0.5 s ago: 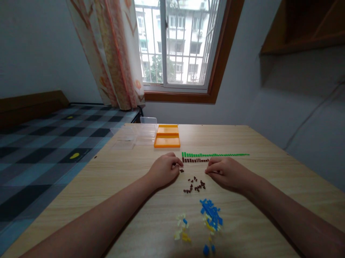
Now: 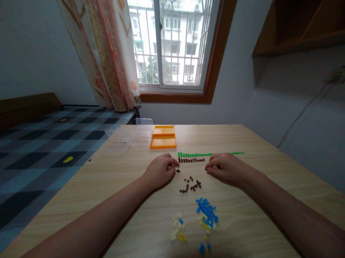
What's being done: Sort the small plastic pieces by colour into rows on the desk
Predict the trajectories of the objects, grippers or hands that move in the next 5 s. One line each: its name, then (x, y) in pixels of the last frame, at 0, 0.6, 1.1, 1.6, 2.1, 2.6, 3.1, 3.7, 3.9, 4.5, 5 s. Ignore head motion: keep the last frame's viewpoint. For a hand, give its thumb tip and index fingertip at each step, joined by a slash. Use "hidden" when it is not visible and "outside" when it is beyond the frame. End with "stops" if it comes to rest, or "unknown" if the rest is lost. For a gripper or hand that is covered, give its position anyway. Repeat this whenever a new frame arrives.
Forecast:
small brown plastic piece: (206, 170) (208, 164) (207, 162) (205, 160) stops
right hand: (209, 171)/(206, 173) (213, 164)/(208, 166) (211, 161)/(208, 164) (208, 160)/(204, 161) (210, 161)/(207, 164) (211, 161)/(208, 164) (209, 160)/(206, 163) (209, 160)/(206, 164) (209, 160)/(205, 163) (209, 159)/(204, 160) (191, 175)/(179, 174)

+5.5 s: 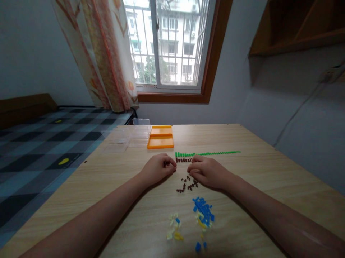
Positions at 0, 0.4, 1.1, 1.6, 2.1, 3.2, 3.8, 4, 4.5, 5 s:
small brown plastic piece: (188, 171) (193, 169) (208, 159) (206, 161) (205, 159) (204, 159) hidden hidden hidden hidden
small brown plastic piece: hidden hidden hidden hidden hidden hidden (175, 171) (175, 171) (175, 169) (185, 171)
left hand: (175, 168)/(176, 168) (174, 170)/(175, 172) (173, 170)/(174, 172) (173, 170)/(174, 172) (173, 170)/(174, 172) (173, 170)/(175, 172) (170, 171)/(171, 170) (172, 168)/(169, 169) (167, 166)/(166, 165) (168, 165)/(165, 165)
right hand: (191, 173)/(189, 175) (195, 170)/(198, 175) (209, 158)/(211, 161) (210, 161)/(206, 163) (207, 159)/(205, 161) (205, 159)/(203, 161) (196, 164)/(190, 163) (187, 171)/(181, 168) (185, 174)/(175, 170) (191, 174)/(185, 173)

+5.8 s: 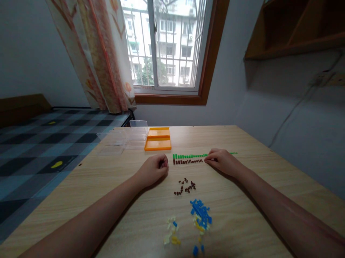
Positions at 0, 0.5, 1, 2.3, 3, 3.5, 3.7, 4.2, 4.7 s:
left hand: (166, 169)/(164, 169) (166, 169)/(164, 169) (167, 169)/(164, 169) (174, 182)/(180, 185) (167, 182)/(177, 187) (172, 182)/(186, 184) (170, 183)/(185, 187) (175, 180)/(181, 182) (178, 196)/(181, 191)
right hand: (206, 161)/(204, 163) (206, 161)/(203, 163) (205, 160)/(203, 163) (189, 179)/(186, 181) (191, 175)/(186, 178) (191, 176)/(188, 180) (192, 177)/(188, 180) (192, 180)/(185, 182) (185, 188)/(181, 191)

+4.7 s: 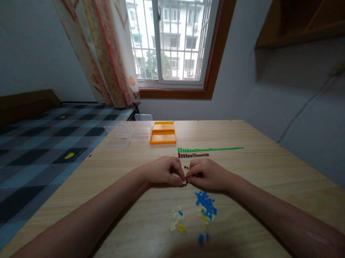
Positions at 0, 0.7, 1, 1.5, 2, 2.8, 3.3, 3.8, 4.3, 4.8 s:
small brown plastic piece: (184, 181) (183, 175) (182, 169) (181, 168) hidden hidden hidden hidden hidden hidden
small brown plastic piece: (187, 181) (195, 168) (194, 169) (194, 169) (191, 168) (191, 168) (191, 168) hidden hidden hidden
left hand: (183, 187)/(186, 183) (183, 175)/(183, 177) (182, 168)/(184, 170) (179, 168)/(180, 169) (182, 183)/(182, 182) (180, 168)/(181, 169) stops
right hand: (189, 180)/(185, 182) (197, 168)/(195, 171) (197, 170)/(195, 172) (197, 169)/(195, 170) (191, 178)/(189, 180) (200, 167)/(198, 169) (201, 167)/(196, 168) (200, 172)/(194, 175) (195, 182)/(190, 185) (189, 180)/(190, 183)

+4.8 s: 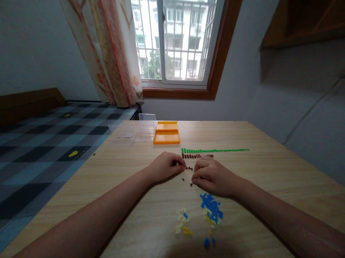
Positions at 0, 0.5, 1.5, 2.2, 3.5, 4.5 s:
left hand: (183, 169)/(185, 170) (183, 166)/(185, 168) (184, 168)/(183, 169) (193, 180)/(199, 179) (196, 185)/(199, 186) (186, 180)/(198, 182)
right hand: (193, 181)/(194, 184) (199, 173)/(195, 176) (209, 171)/(202, 176) (212, 172)/(205, 177) (212, 177)/(202, 181) (214, 180)/(203, 186)

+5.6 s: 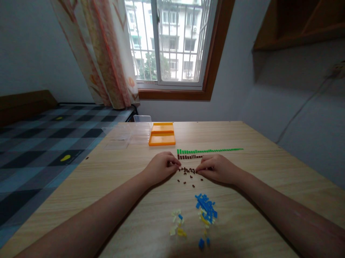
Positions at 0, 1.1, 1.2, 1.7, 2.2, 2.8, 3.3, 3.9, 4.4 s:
small brown plastic piece: (196, 171) (205, 158) (211, 151) (210, 157) (209, 156) hidden hidden (209, 156) (209, 156)
small brown plastic piece: hidden hidden hidden hidden hidden hidden (202, 166) (215, 163) (213, 163)
left hand: (177, 166)/(181, 167) (173, 159)/(178, 160) (173, 159)/(178, 160) (174, 160)/(178, 161) stops
right hand: (199, 172)/(195, 173) (208, 160)/(207, 162) (213, 152)/(211, 156) (212, 156)/(211, 158) (211, 156)/(209, 158) (206, 163)/(200, 163) (206, 167)/(203, 170) (218, 163)/(217, 165) (216, 162)/(213, 163)

